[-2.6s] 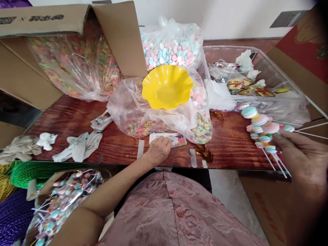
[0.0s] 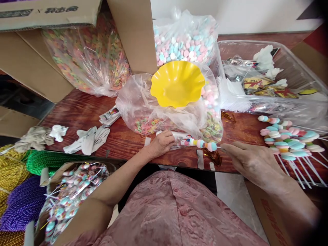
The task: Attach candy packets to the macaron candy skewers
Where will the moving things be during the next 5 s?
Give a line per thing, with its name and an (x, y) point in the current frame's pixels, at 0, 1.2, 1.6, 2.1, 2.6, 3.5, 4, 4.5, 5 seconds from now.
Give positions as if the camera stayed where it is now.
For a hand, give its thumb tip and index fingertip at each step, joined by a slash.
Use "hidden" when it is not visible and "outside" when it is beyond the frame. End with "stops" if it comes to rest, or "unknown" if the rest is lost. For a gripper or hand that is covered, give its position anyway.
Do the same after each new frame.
pastel macaron candy skewer: (202, 144) (202, 141) (201, 141) (201, 146) (199, 149) (208, 141) (202, 151) (179, 148) (178, 146)
left hand: (175, 141)/(172, 146) (176, 141)/(173, 146) (179, 144)/(178, 143) (179, 143)/(177, 145) (175, 141)/(174, 145) (180, 143)/(174, 145) (180, 143)/(175, 145) (183, 136)/(180, 138) (182, 135)/(177, 137)
right hand: (229, 150)/(222, 149) (229, 145)/(220, 141) (228, 148)/(215, 144) (231, 154)/(218, 151) (228, 155)/(216, 153) (237, 148)/(229, 145) (230, 154)/(222, 152) (200, 142)/(191, 142) (196, 139)/(189, 140)

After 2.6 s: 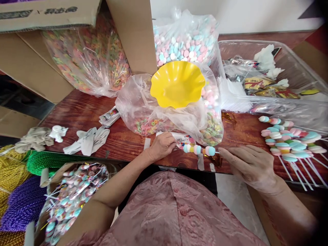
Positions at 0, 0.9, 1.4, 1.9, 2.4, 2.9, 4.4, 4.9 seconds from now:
pastel macaron candy skewer: (199, 150) (209, 142) (202, 152) (179, 149) (178, 147) (173, 155) (192, 144) (188, 143)
clear printed candy packet: (180, 143) (182, 143) (182, 144) (183, 137) (180, 136) (175, 143) (180, 145) (178, 148)
left hand: (175, 142)/(174, 145) (180, 144)/(174, 145) (180, 144)/(175, 146) (183, 137)/(180, 139) (182, 136)/(177, 138) (179, 136)/(174, 139) (180, 146)/(178, 148) (186, 154)/(182, 146)
right hand: (229, 157)/(217, 155) (238, 150)/(230, 146) (231, 155)/(223, 153) (200, 143)/(191, 143) (197, 140)/(189, 141) (191, 147)/(185, 148) (217, 146)/(208, 144) (212, 145)/(205, 145)

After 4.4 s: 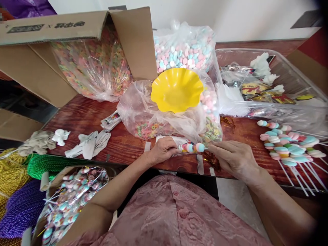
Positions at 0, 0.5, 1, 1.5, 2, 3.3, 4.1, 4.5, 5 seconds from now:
pastel macaron candy skewer: (191, 148) (188, 147) (187, 148) (184, 146) (182, 150) (177, 131) (169, 138) (163, 137) (164, 131)
clear printed candy packet: (179, 149) (178, 152) (179, 152) (177, 152) (176, 152) (162, 110) (154, 126) (148, 121) (150, 121)
left hand: (180, 150)/(177, 151) (186, 158)/(182, 150) (188, 158)/(184, 152) (177, 155)/(175, 147) (182, 159)/(181, 154) (163, 129)/(158, 105) (156, 114)/(160, 130) (153, 120)/(159, 130) (150, 118)/(163, 126)
right hand: (216, 150)/(207, 148) (211, 149)/(204, 149) (211, 147)/(207, 150) (201, 147)/(204, 150) (200, 149)/(198, 152) (189, 143)/(191, 154) (181, 149)/(178, 147) (178, 145)/(179, 155) (177, 143)/(175, 148)

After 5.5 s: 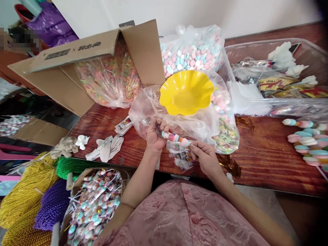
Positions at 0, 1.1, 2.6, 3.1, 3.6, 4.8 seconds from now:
pastel macaron candy skewer: (175, 138) (171, 139) (168, 137) (169, 135) (177, 128) (187, 155)
clear printed candy packet: (164, 133) (166, 136) (164, 134) (163, 131) (178, 123) (187, 153)
left hand: (152, 115)/(159, 124) (156, 117)/(163, 130) (158, 117)/(158, 126) (177, 128)/(174, 135) (187, 137)/(187, 149) (189, 160)/(184, 163)
right hand: (191, 145)/(191, 152) (188, 149)/(185, 151) (189, 150)/(187, 154) (185, 145)/(183, 150) (196, 142)/(187, 135) (195, 161)/(184, 157)

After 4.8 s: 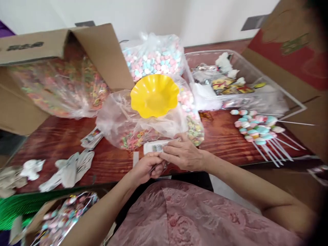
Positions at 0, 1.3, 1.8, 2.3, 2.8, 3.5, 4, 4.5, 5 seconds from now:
pastel macaron candy skewer: (163, 156) (186, 125) (176, 135) (188, 123) (173, 129) (177, 133) (180, 135) (178, 135) (178, 137)
clear printed candy packet: (163, 154) (188, 122) (177, 131) (189, 120) (173, 126) (180, 130) (183, 132) stops
gold twist tie: hidden hidden (213, 113) (188, 137) (174, 144) (175, 145) (169, 145) (168, 145) (170, 148)
left hand: (165, 160)/(161, 164) (182, 143)/(180, 148) (172, 150)/(170, 155) (183, 140)/(182, 142) (171, 145)/(173, 147) (170, 146)/(171, 151) (175, 146)/(173, 155) (173, 146)/(172, 156) (170, 147)/(171, 153)
right hand: (170, 160)/(160, 158) (222, 120)/(219, 121) (212, 115)/(211, 116) (194, 137)/(188, 138) (181, 144)/(171, 144) (178, 147)/(179, 146) (175, 149)/(167, 144) (175, 149)/(168, 144) (176, 153)/(180, 144)

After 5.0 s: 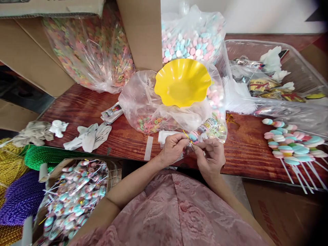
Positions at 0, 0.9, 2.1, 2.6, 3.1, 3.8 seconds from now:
pastel macaron candy skewer: (201, 132) (224, 195) (181, 156) (176, 142) hidden hidden
clear printed candy packet: (206, 128) (232, 202) (181, 159) (175, 146) hidden hidden
gold twist tie: (189, 140) (195, 169) hidden hidden hidden hidden
left hand: (189, 140)/(189, 146) (195, 175)/(191, 176) (182, 126)/(181, 116) (172, 137)/(178, 134) unknown
right hand: (194, 147)/(201, 140) (208, 178)/(195, 179) (190, 135)/(188, 137) (181, 137)/(184, 140) (178, 158)/(177, 154) (264, 153)/(260, 152)

